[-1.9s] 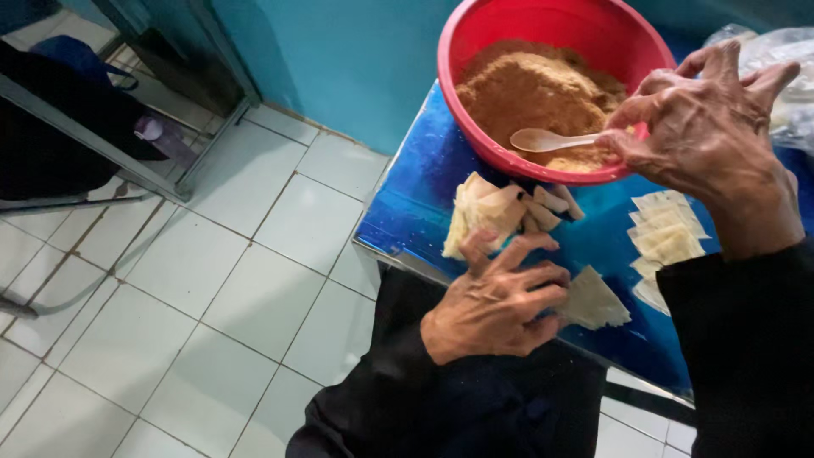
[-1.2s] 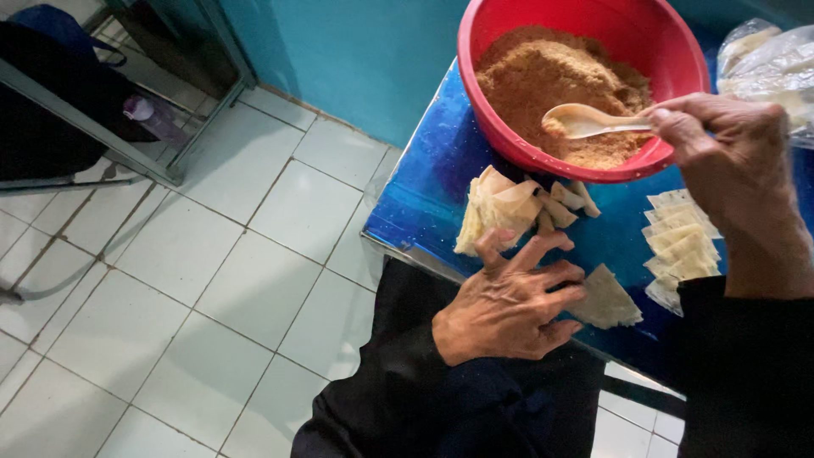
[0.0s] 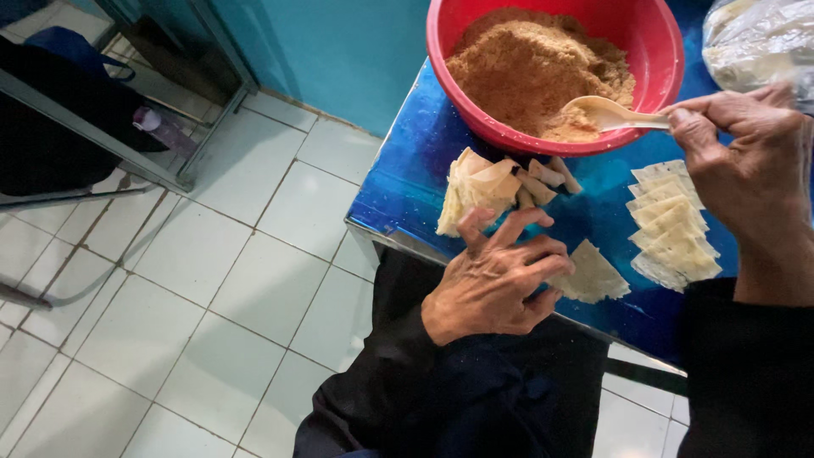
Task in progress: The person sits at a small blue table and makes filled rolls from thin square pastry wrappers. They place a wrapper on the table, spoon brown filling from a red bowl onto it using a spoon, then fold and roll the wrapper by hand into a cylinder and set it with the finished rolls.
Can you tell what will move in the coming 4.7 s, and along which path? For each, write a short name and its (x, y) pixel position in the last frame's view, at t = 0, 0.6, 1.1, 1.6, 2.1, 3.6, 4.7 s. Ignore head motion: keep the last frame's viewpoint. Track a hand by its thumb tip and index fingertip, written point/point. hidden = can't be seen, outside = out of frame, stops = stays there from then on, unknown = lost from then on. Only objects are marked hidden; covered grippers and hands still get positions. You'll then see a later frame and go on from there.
pale plastic spoon: (613, 117) (645, 256) (618, 276) (626, 279) (680, 121) (531, 125) (531, 125)
left hand: (551, 294)/(560, 273) (549, 302)/(548, 276) (545, 297)/(545, 277) (545, 294)/(547, 281) (546, 289)/(549, 285) (569, 292)/(584, 273) (567, 292)/(574, 285)
right hand: (683, 111)/(672, 111) (715, 269)/(705, 272) (671, 298)/(668, 293) (685, 306)/(677, 296) (747, 188)/(729, 182) (615, 309)/(615, 287) (605, 284)/(596, 268)

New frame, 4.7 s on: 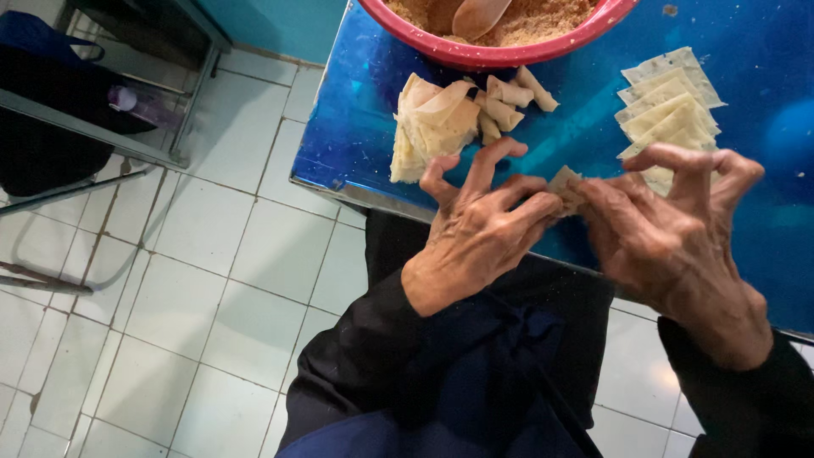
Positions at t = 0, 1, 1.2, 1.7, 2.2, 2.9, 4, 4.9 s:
thin pastry wrapper: (566, 193) (566, 189) (567, 189) (572, 187) (573, 169) (585, 150) hidden hidden
thin pastry wrapper: hidden hidden hidden hidden hidden hidden (655, 178) (788, 103)
left hand: (546, 217)/(551, 209) (554, 206)/(552, 193) (555, 207)/(556, 194) (553, 194)/(557, 176) (546, 190)/(553, 139) (480, 139)/(455, 77) (576, 213)/(603, 157) (621, 205)/(683, 132)
right hand: (589, 204)/(577, 187) (577, 219)/(583, 199) (580, 215)/(581, 195) (576, 209)/(589, 190) (580, 200)/(577, 177) (593, 170)/(602, 147) (667, 211)/(696, 189) outside

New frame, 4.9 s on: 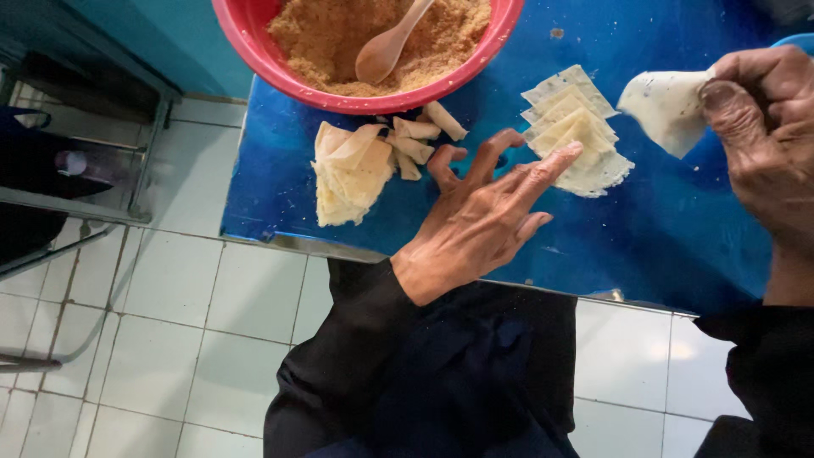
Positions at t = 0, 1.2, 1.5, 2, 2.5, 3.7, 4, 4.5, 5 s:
pale plastic spoon: (392, 45) (402, 16) (380, 20) (393, 18) (418, 25) (551, 205) (541, 215) (540, 218) (551, 228)
thin pastry wrapper: (666, 109) (496, 220) (496, 217) (494, 232) stops
left hand: (543, 219)/(574, 149) (486, 249)/(481, 199) (490, 255)/(489, 196) (488, 261)/(487, 198) (487, 254)/(483, 199) (475, 263)/(459, 219) stops
right hand: (705, 95)/(708, 94) outside (429, 16)/(439, 1) outside outside (616, 204)/(613, 201) (597, 219)/(597, 215) (611, 236)/(599, 224) (628, 244)/(620, 241)

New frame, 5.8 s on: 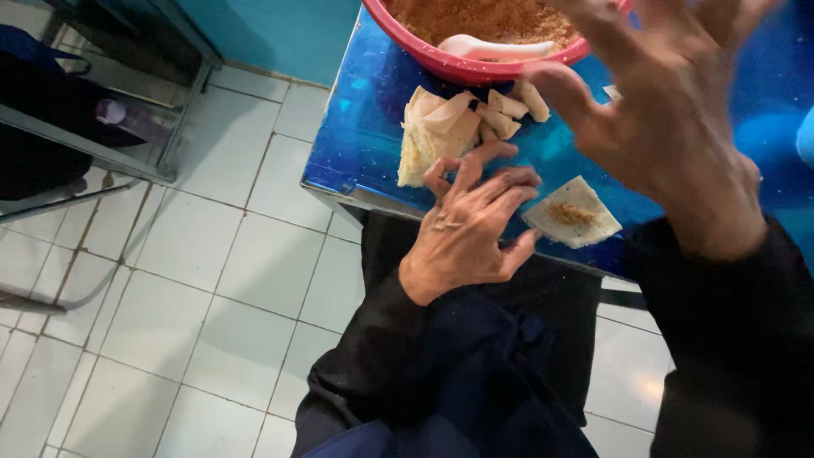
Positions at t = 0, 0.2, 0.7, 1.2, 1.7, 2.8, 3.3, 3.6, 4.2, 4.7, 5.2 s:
thin pastry wrapper: (572, 215) (572, 215) (575, 216) (579, 218) (579, 218) (574, 218) (578, 216) (580, 213) (579, 207) (575, 202) (576, 195)
left hand: (530, 237)/(528, 199) (528, 235)/(521, 211) (530, 222)/(536, 216) (547, 227)/(555, 217) (554, 228)/(560, 216) (555, 234)/(562, 217) (555, 234)/(561, 226) (551, 233)/(553, 233) (568, 220)/(567, 210) (558, 209)/(576, 194) (557, 212)/(568, 196)
right hand: (562, 91)/(578, 50) (631, 192)/(640, 179) (602, 236)/(627, 230) (597, 237)/(620, 225) (600, 237)/(619, 236) (580, 240)/(597, 218) (589, 235)/(603, 221) (588, 242)/(593, 219) (591, 231)/(589, 219) (581, 211)/(584, 195) (578, 219)/(586, 200)

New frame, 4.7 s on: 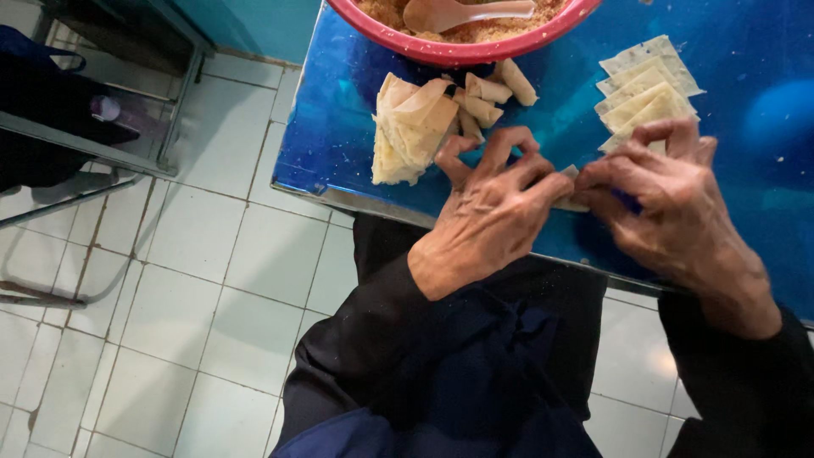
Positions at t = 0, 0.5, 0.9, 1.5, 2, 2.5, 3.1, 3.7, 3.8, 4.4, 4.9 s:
thin pastry wrapper: (570, 191) (570, 183) (571, 183) (576, 183) (568, 158) (501, 85) (507, 70) (511, 68) (486, 73) (470, 70) (470, 70)
thick stack of pastry wrappers: (412, 127) (412, 127) (412, 127) (412, 127) (412, 127) (412, 127) (424, 108) (383, 139) (370, 145) (375, 139) (379, 133)
left hand: (551, 199)/(570, 182) (550, 202)/(561, 184) (558, 198)/(561, 182) (553, 197)/(562, 170) (497, 156)/(475, 96) (434, 124)/(403, 68) (432, 123)/(447, 83) (404, 132)/(302, 29) (393, 138)/(279, 44) (391, 120)/(320, 35) (558, 185)/(571, 114)
right hand: (579, 199)/(582, 181) (575, 209)/(583, 187) (581, 200)/(587, 180) (580, 194)/(587, 181) (577, 197)/(585, 145) (535, 116)/(559, 103) (536, 104)/(566, 95) (518, 68)/(522, 65) (496, 79)/(496, 72) (600, 125)/(614, 87) (654, 166)/(677, 154)

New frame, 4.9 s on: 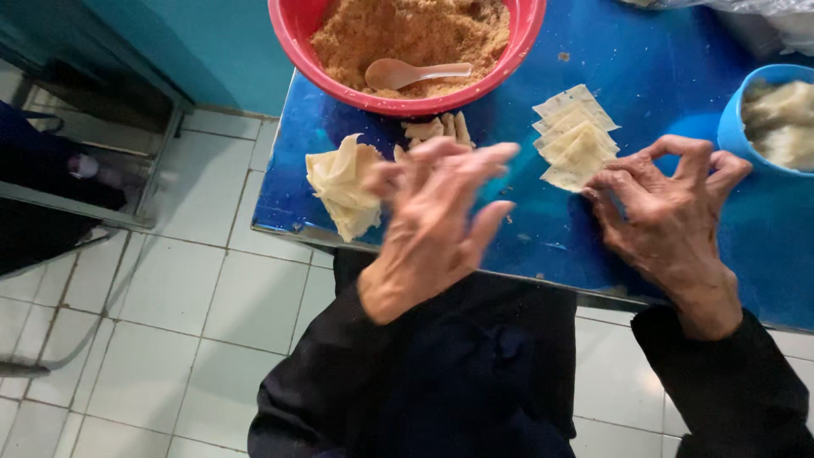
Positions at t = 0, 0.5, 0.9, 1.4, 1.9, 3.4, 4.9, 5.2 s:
pale plastic spoon: (413, 74) (413, 74) (413, 74) (413, 74) (412, 64) (403, 35) (560, 217) (569, 225)
thin pastry wrapper: (576, 169) (625, 123) (522, 203) (538, 217) (534, 207) (532, 209) (532, 224) (532, 224)
left hand: (502, 215)/(500, 158) (547, 195)/(579, 126) (502, 229)/(535, 171) (505, 243)/(513, 220) (507, 238)/(524, 195) (510, 247)/(519, 202) (497, 242)/(493, 219) (498, 246)/(494, 220)
right hand: (587, 195)/(604, 183) (657, 120)/(660, 119) (556, 211)/(555, 208) (576, 168)/(584, 160) (478, 71)/(493, 56) outside/(466, 7) (617, 240)/(611, 231) (629, 251)/(622, 239)

